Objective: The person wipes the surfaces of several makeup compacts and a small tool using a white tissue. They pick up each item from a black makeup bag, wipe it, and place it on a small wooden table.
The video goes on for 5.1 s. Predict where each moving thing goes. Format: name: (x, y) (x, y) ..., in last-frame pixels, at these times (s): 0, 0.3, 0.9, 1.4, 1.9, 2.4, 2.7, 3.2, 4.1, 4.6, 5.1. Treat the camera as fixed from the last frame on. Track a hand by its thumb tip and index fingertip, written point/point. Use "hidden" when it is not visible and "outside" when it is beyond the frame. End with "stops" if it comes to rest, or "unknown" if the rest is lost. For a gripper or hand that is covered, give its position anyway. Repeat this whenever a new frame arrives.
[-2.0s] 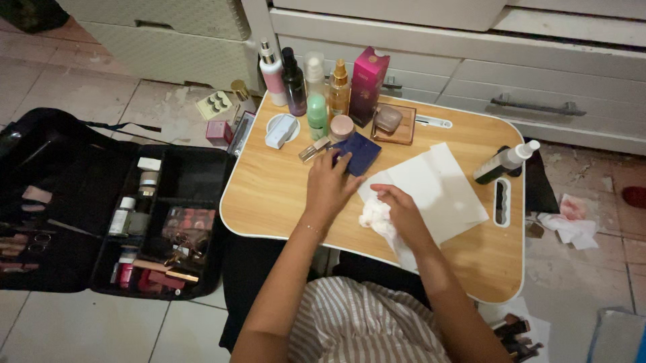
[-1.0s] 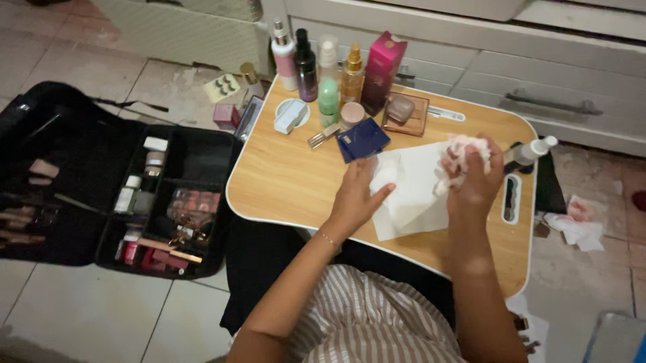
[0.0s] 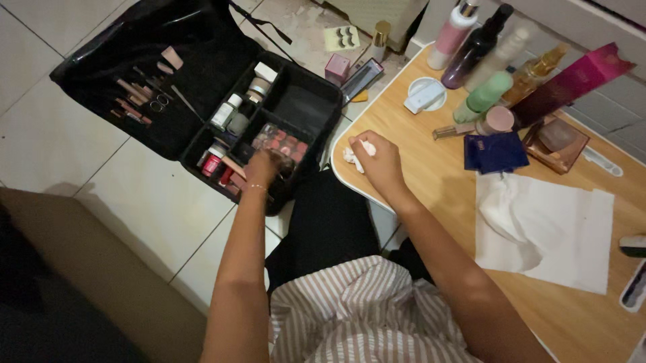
crumpled white tissue: (357, 153) (354, 156) (381, 164) (412, 175) (426, 180) (416, 172) (422, 158) (412, 156) (463, 156) (491, 169) (467, 159)
rose-gold eyelash curler: (285, 159) (292, 154) (307, 143) (410, 123) (428, 131) (410, 137) (403, 137) (400, 131) (403, 136) stops
small taupe square compact: hidden hidden hidden hidden hidden hidden hidden hidden (434, 153) (472, 152) (441, 162)
left hand: (282, 158)/(272, 155) (283, 164)/(263, 143) (310, 129)/(321, 119) (418, 118)/(423, 114) (423, 124)/(431, 120) (360, 119)/(366, 132) (287, 120)/(288, 129) (292, 156)/(290, 153) (425, 136)/(446, 127) (456, 136)/(496, 143) (429, 139)/(464, 144)
right hand: (351, 140)/(354, 145) (348, 145)/(351, 149) (380, 152)/(376, 144) (402, 160)/(406, 154) (420, 160)/(421, 159) (407, 157)/(415, 158) (410, 144)/(420, 144) (402, 139)/(407, 136) (456, 165)/(468, 140) (485, 185)/(493, 164) (464, 172)/(466, 156)

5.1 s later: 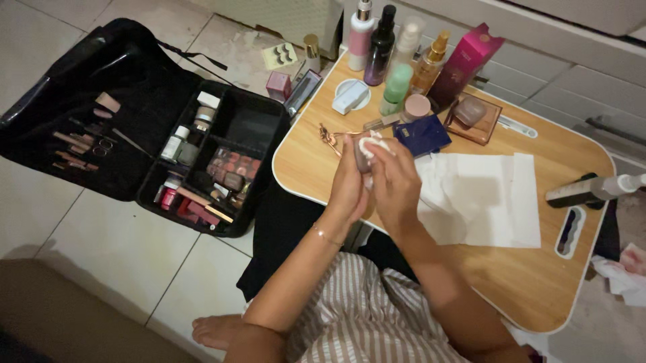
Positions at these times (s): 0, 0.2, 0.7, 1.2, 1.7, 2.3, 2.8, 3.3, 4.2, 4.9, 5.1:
crumpled white tissue: (372, 147) (369, 154) (400, 157) (391, 158) (405, 179) (436, 192) (450, 191) (456, 194) (477, 187) (439, 170) (443, 185)
small taupe square compact: (361, 155) (361, 150) (377, 159) (380, 162) (389, 157) (416, 165) (421, 176) (427, 180) (416, 180) (421, 172) (420, 168)
left hand: (344, 137)/(378, 135) (345, 136)/(372, 132) (351, 139)/(386, 135) (367, 146)/(390, 149) (374, 137)/(394, 135) (394, 144)/(417, 143) (399, 151)/(422, 150) (405, 156)/(431, 157) (400, 153)/(427, 153) (415, 149)/(414, 150) (411, 150)/(409, 150)
right hand: (374, 160)/(370, 145) (371, 167)/(365, 153) (408, 152)/(404, 133) (390, 177)/(388, 161) (406, 185)/(401, 171) (416, 190)/(426, 160) (427, 188)/(435, 164) (447, 182)/(445, 166) (464, 185)/(472, 163) (434, 184)/(435, 167) (441, 184)/(441, 168)

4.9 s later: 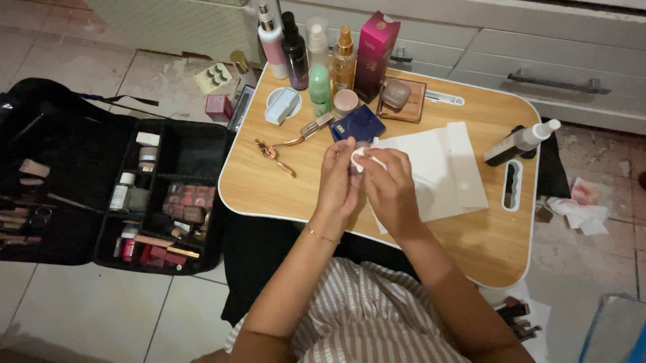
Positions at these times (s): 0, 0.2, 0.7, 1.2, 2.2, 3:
crumpled white tissue: (365, 158) (375, 171) (389, 193) (448, 154) (456, 135) (429, 149)
small taupe square compact: (357, 163) (355, 160) (381, 156) (457, 116) (447, 113) (447, 113)
left hand: (347, 142)/(348, 144) (343, 144)/(343, 144) (365, 131)/(372, 142) (402, 111)/(396, 131) (401, 128)/(389, 131) (400, 140)/(409, 130)
right hand: (366, 173)/(360, 157) (374, 171)/(368, 156) (397, 161)/(379, 155) (447, 128)/(453, 116) (449, 121)/(451, 120) (443, 139)/(445, 139)

